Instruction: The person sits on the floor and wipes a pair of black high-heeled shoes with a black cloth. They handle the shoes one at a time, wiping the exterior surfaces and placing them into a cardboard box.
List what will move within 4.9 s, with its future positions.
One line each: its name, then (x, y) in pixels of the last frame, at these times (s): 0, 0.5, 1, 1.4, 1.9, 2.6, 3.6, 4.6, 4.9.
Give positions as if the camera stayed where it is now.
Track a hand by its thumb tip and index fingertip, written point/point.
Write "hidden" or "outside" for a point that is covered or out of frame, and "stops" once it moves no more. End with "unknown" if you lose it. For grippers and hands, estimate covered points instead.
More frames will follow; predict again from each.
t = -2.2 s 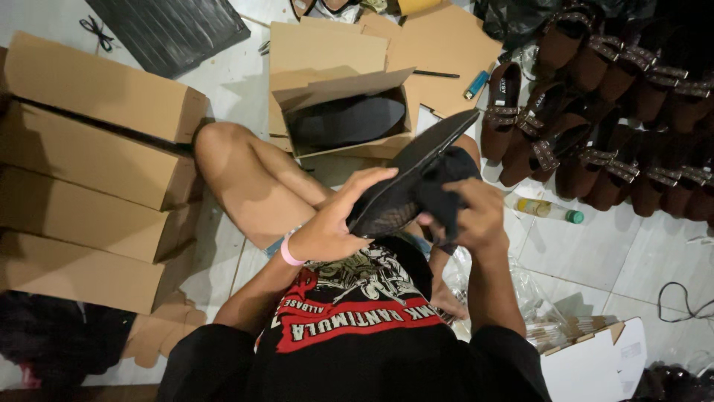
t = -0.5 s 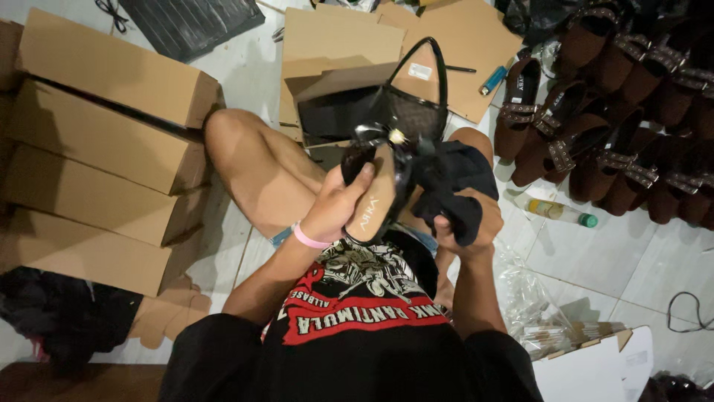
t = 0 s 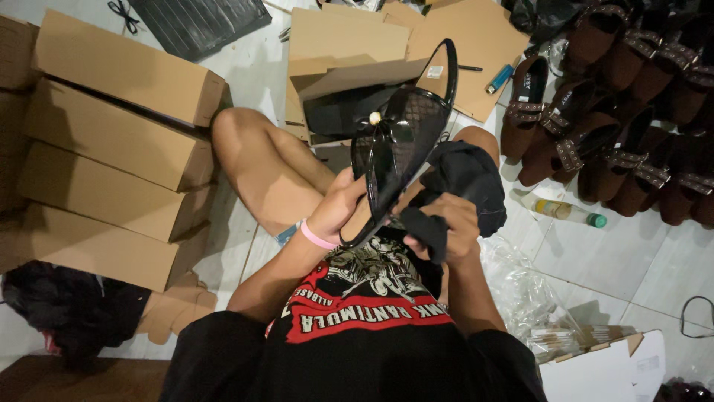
black mesh shoe with pearl bow: (399, 145) (404, 150) (393, 119) (391, 116) (397, 116) (368, 107) (362, 115) (390, 129) (351, 119)
black cloth: (460, 192) (458, 201) (460, 189) (457, 189) (453, 191) (443, 200) (449, 196) (466, 192) (459, 189)
left hand: (379, 170)/(394, 180) (382, 177)/(395, 183) (380, 194)/(386, 155) (329, 177)/(380, 156) (324, 160)/(370, 129) (311, 161)/(345, 127) (310, 160)/(346, 130) (363, 183)/(361, 144) (349, 155)/(348, 143)
right hand: (401, 234)/(413, 218) (376, 255)/(407, 241) (413, 203)/(425, 190) (418, 204)/(425, 192) (387, 206)/(407, 207) (363, 241)/(384, 237) (377, 218)/(393, 218) (395, 192)/(405, 186) (385, 208)/(382, 197)

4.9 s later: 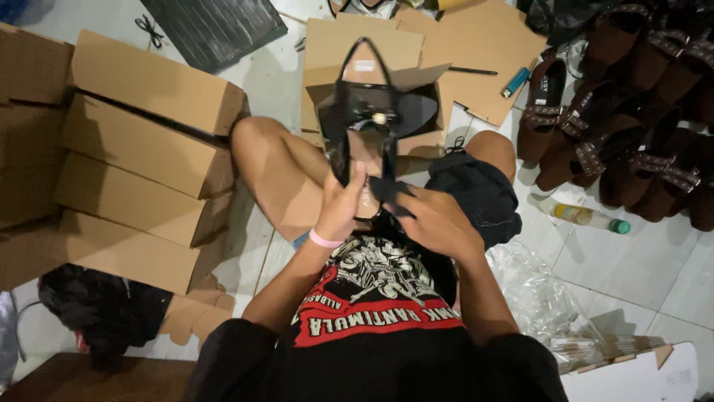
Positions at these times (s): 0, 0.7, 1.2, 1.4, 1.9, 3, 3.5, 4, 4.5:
black mesh shoe with pearl bow: (364, 125) (346, 134) (287, 196) stops
black mesh shoe with pearl bow: hidden (386, 207) (386, 207) (387, 207) (356, 208) hidden hidden (320, 198) (320, 198)
black mesh shoe with pearl bow: hidden hidden hidden hidden hidden outside outside outside (388, 191)
black mesh shoe with pearl bow: hidden hidden hidden hidden hidden outside outside outside (338, 177)
black cloth: (471, 195) (461, 201) (528, 228) (540, 238) (533, 222) (530, 214) (541, 205) (566, 306) (550, 255)
small plastic bottle with green cap: (586, 217) (586, 217) (586, 217) (586, 217) (586, 217) (586, 217) (641, 293) (703, 379) (552, 184)
left hand: (361, 162)/(360, 149) (340, 181)/(347, 171) (347, 240)/(328, 235) (359, 212)/(341, 205) (323, 168)/(313, 152) outside outside outside (368, 206)/(362, 189)
right hand: (396, 214)/(393, 203) (459, 187)/(458, 196) (623, 228)/(659, 243) (620, 237)/(656, 272) (621, 208)/(643, 222) (624, 201)/(627, 226) (638, 195)/(645, 223) outside (572, 176)/(582, 184)

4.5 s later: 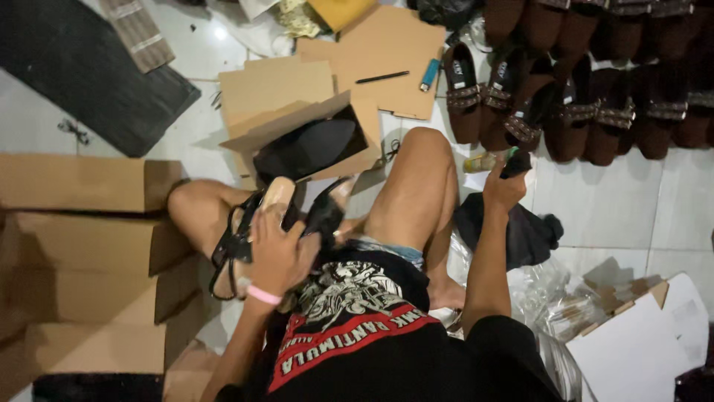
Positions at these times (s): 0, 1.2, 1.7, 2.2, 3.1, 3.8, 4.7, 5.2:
black mesh shoe with pearl bow: (326, 218) (347, 174) (340, 175) (335, 174) (347, 183) (335, 178) (333, 186) (338, 180)
black mesh shoe with pearl bow: (268, 221) (249, 229) stops
black cloth: (511, 229) (405, 221) (386, 206) (392, 213) (387, 216) (381, 209) (388, 201) (391, 185)
small plastic bottle with green cap: (486, 162) (438, 185) stops
left hand: (311, 238)/(300, 224) (336, 195)/(341, 175) (328, 195)/(319, 172) (323, 193)/(324, 172) (337, 201)/(342, 185) (330, 230)/(311, 176) (302, 255)/(302, 184) (304, 251)/(308, 185)
right hand: (505, 148)/(518, 153) (354, 251)/(375, 231) (368, 248)/(387, 234) (359, 254)/(369, 255) (352, 255)/(354, 248) (352, 240)/(367, 223) (365, 224)/(402, 206) (369, 179)/(384, 163)

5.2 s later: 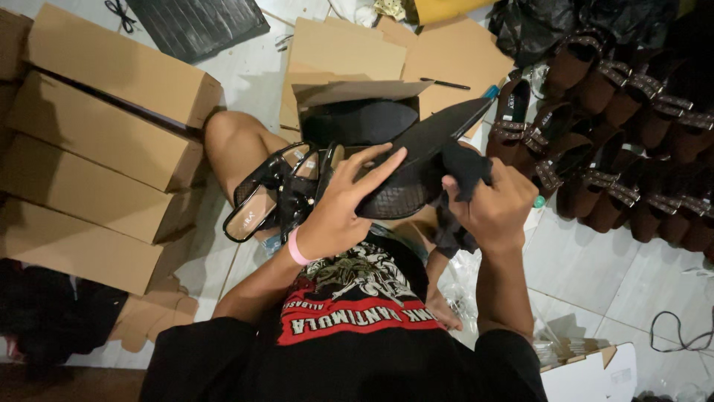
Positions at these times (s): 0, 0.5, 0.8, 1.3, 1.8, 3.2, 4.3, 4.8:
black mesh shoe with pearl bow: (422, 162) (386, 131) (382, 128) (362, 126) (353, 125) (401, 135) (394, 202) (392, 210)
black cloth: (463, 184) (448, 197) (447, 198) (441, 206) (440, 209) (453, 203) (446, 193) (468, 191)
left hand: (358, 217)/(398, 156) (345, 168)/(366, 143) (330, 160)/(365, 134) (317, 150)/(349, 141) (307, 160)/(337, 137) (420, 238)/(358, 149) (362, 235)/(375, 172) (358, 237)/(372, 180)
right hand: (445, 172)/(463, 162) (439, 212)/(441, 206) (387, 211)/(400, 205) (376, 249)/(394, 248) (374, 255)/(401, 253) (387, 238)/(390, 215) (419, 212)/(453, 190) (439, 197)/(478, 199)

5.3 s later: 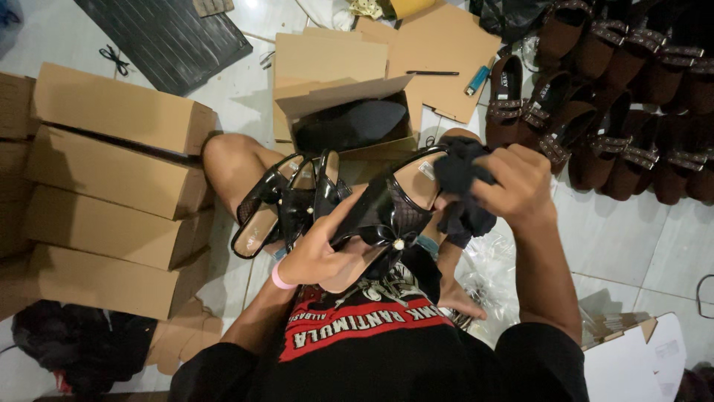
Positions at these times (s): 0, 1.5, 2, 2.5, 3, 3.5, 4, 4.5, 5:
black mesh shoe with pearl bow: (390, 214) (386, 213) (379, 210) (328, 225) (332, 220) (366, 158) (348, 164) (357, 168) (429, 223)
black mesh shoe with pearl bow: (326, 183) (326, 183) (326, 183) (326, 183) (326, 183) (326, 183) (326, 183) (326, 183) (378, 217)
black cloth: (464, 184) (464, 188) (461, 187) (450, 175) (521, 219) (519, 210) (502, 197) (495, 196) (504, 193)
left hand: (354, 250)/(368, 187) (352, 243)/(366, 184) (352, 238)/(358, 180) (319, 241)/(320, 199) (296, 245)/(309, 211) (348, 182)/(372, 145) (338, 186)/(339, 146) (338, 195)/(334, 156) (372, 256)/(363, 204)
right hand: (460, 184)/(478, 181) (463, 212)/(479, 208) (455, 204)/(464, 206) (441, 228)/(440, 207) (608, 220)/(629, 235) (612, 197)/(620, 199) (544, 158)/(570, 156) (532, 164)/(553, 171) (557, 172)/(594, 194)

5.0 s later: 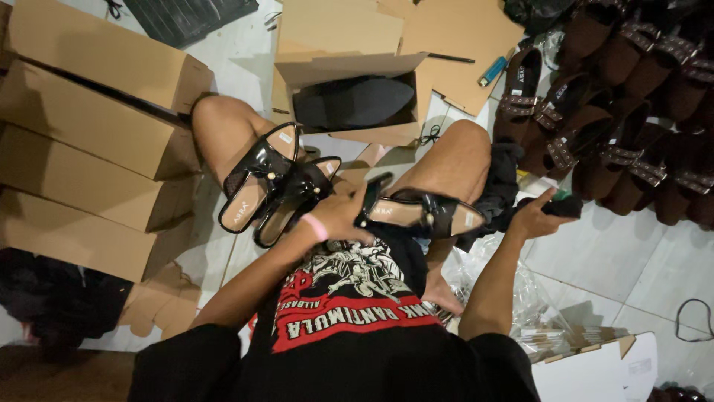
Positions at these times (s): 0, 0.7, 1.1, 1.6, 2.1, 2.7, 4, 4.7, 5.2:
black mesh shoe with pearl bow: (424, 213) (393, 152) (393, 152) (393, 152) (393, 152) (393, 152) hidden hidden hidden
black mesh shoe with pearl bow: (371, 201) (293, 216) (339, 228) (346, 229) (360, 221) (368, 197) (368, 170) (361, 159) (360, 154)
black cloth: (504, 192) (514, 204) (523, 219) (520, 238) (510, 234) (513, 232) (433, 200) (436, 194) (442, 188)
small plastic bottle with green cap: hidden (605, 214) (617, 258) (581, 244) (553, 212) (554, 204) stops
left hand: (361, 241)/(358, 186) (292, 139)/(285, 98) (322, 189)/(343, 167) (346, 196)/(376, 148) (345, 181)/(368, 172) (378, 189)/(377, 162) (387, 189)/(376, 149) (380, 172)/(380, 139) (370, 170)/(353, 112)
right hand: (562, 176)/(596, 203) (635, 241)/(603, 232) (652, 271)/(627, 266) (648, 250)/(666, 275) (597, 194)/(635, 232) (577, 232)/(573, 237) (387, 255)/(409, 245) (375, 232)/(407, 231) (391, 229)/(417, 231)

